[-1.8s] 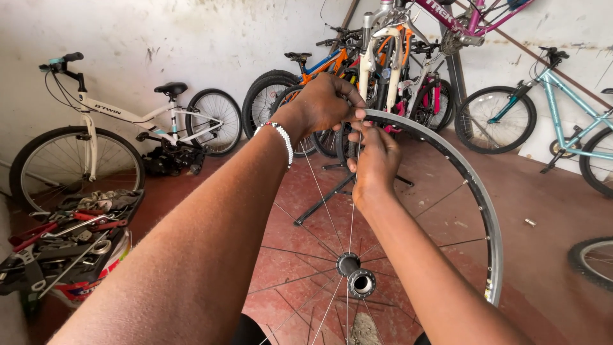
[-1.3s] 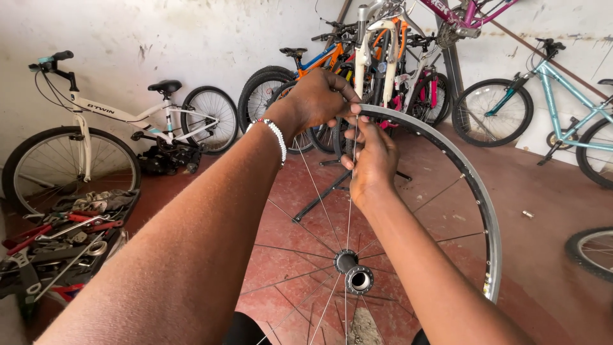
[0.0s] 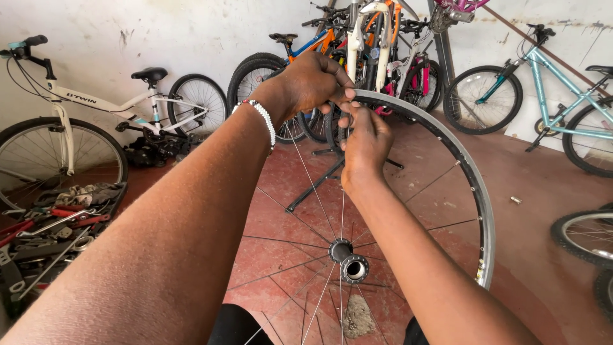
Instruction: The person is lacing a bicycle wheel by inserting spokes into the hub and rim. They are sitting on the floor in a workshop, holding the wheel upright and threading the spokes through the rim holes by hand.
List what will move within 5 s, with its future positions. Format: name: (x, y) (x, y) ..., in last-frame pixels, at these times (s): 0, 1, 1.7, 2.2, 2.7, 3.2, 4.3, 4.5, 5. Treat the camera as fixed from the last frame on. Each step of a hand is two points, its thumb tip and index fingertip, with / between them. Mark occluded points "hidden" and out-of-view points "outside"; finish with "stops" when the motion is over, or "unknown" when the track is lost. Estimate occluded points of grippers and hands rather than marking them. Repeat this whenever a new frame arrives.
left hand: (346, 97)/(350, 97) (345, 97)/(350, 97) (345, 98)/(346, 100) (341, 99)/(343, 100) (343, 97)/(345, 95) (342, 99)/(345, 98) (339, 108)/(341, 87) (336, 108)/(334, 73) (336, 112)/(339, 81)
right hand: (357, 111)/(349, 105) (356, 104)/(343, 107) (349, 124)/(346, 131) (384, 173)/(372, 199) (351, 268)/(323, 235) (349, 126)/(333, 143) (367, 108)/(355, 109) stops

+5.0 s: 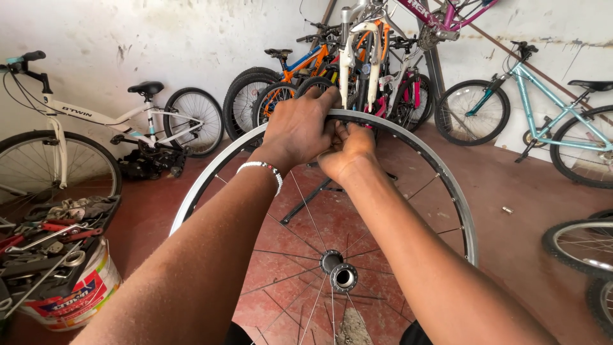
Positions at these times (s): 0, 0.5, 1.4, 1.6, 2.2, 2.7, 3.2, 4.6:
left hand: (327, 127)/(330, 99) (330, 121)/(321, 80) (337, 124)/(315, 78) (340, 124)/(323, 73) (338, 123)/(321, 71) (333, 125)/(336, 109) (334, 111)/(334, 101) (353, 114)/(348, 103)
right hand: (355, 125)/(345, 123) (345, 94)/(353, 107) (344, 111)/(360, 106) (350, 108)/(359, 106) (340, 96)/(344, 102) (355, 96)/(353, 98) (383, 109)/(378, 115) (354, 91)/(349, 96)

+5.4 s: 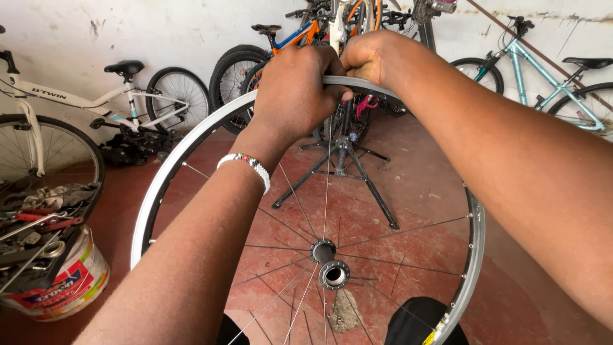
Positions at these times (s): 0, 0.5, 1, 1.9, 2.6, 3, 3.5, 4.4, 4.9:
left hand: (342, 94)/(333, 83) (343, 97)/(330, 90) (342, 99)/(333, 90) (336, 106)/(330, 123) (340, 101)/(332, 107) (335, 101)/(346, 111) (335, 99)/(347, 101) (337, 99)/(334, 110) (332, 103)/(340, 108)
right hand: (343, 71)/(340, 76) (346, 63)/(345, 63) (344, 74)/(342, 78) (335, 81)/(340, 88) (336, 84)/(338, 92) (335, 78)/(340, 83) (343, 76)/(339, 82) (346, 81)/(339, 92) (332, 84)/(338, 86)

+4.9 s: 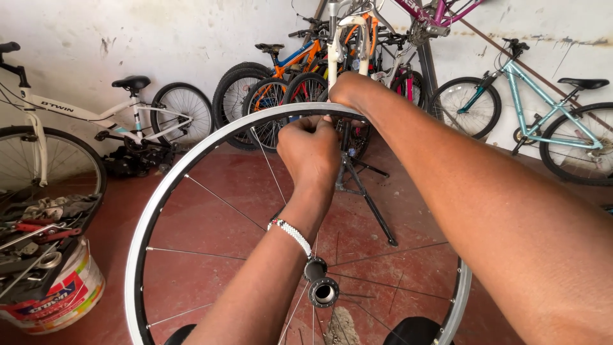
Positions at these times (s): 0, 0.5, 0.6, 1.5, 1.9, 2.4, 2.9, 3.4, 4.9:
left hand: (325, 122)/(334, 128) (327, 120)/(327, 125) (324, 120)/(326, 126) (312, 107)/(333, 127) (362, 179)/(382, 172) (333, 116)/(342, 126) (325, 124)/(328, 126) (328, 121)/(319, 147) (325, 119)/(302, 97)
right hand: (329, 104)/(336, 105) (331, 102)/(336, 105) (330, 103)/(336, 107) (331, 105)/(339, 108) (330, 114)/(336, 111) (334, 103)/(341, 105) (329, 106)/(336, 103) (319, 100)/(318, 109) (347, 106)/(332, 104)

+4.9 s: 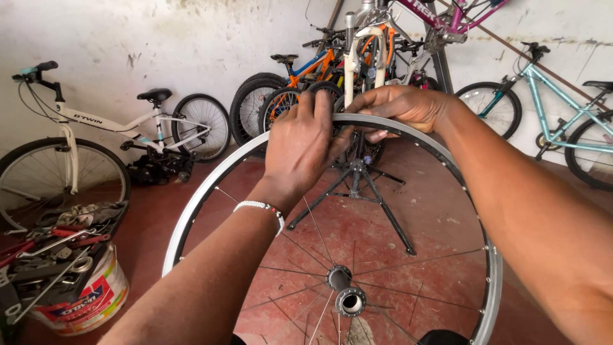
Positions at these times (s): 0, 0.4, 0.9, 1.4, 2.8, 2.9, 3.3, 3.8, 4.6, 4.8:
silver-rimmed bicycle wheel with spokes: (344, 288) (344, 289) (346, 287) (349, 289) (339, 289) (335, 291) (332, 285) (331, 287) stops
left hand: (345, 129)/(323, 107) (345, 130)/(322, 108) (341, 130)/(323, 111) (288, 142)/(270, 145) (354, 153)/(352, 160) (351, 142)/(357, 148) (348, 143)/(352, 147) (348, 144)/(350, 143) (349, 142)/(356, 149) (347, 140)/(353, 143)
right hand: (367, 115)/(351, 113) (358, 115)/(347, 112) (364, 100)/(355, 111) (390, 107)/(381, 114) (348, 134)/(348, 143) (348, 133)/(347, 141) (350, 128)/(348, 135) stops

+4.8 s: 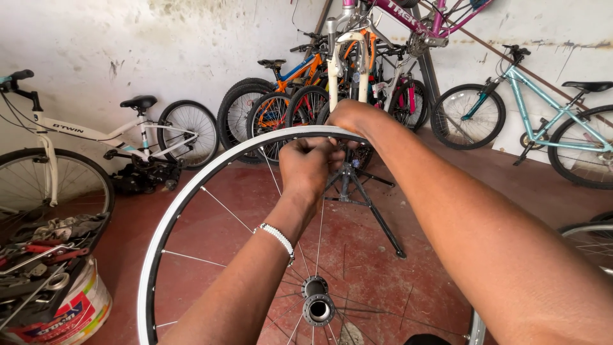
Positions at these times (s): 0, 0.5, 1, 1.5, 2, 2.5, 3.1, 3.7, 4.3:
left hand: (328, 142)/(334, 145) (322, 141)/(333, 143) (328, 145)/(331, 147) (327, 140)/(335, 147) (332, 141)/(325, 145) (330, 142)/(337, 144) (330, 143)/(338, 145) (328, 149)/(338, 145) (349, 138)/(363, 177)
right hand: (331, 131)/(331, 137) (331, 133)/(332, 140) (334, 128)/(333, 136) (334, 126)/(332, 132) (333, 126)/(333, 131) (332, 125)/(333, 128) (328, 122)/(333, 123) (332, 125)/(333, 137) (338, 117)/(340, 125)

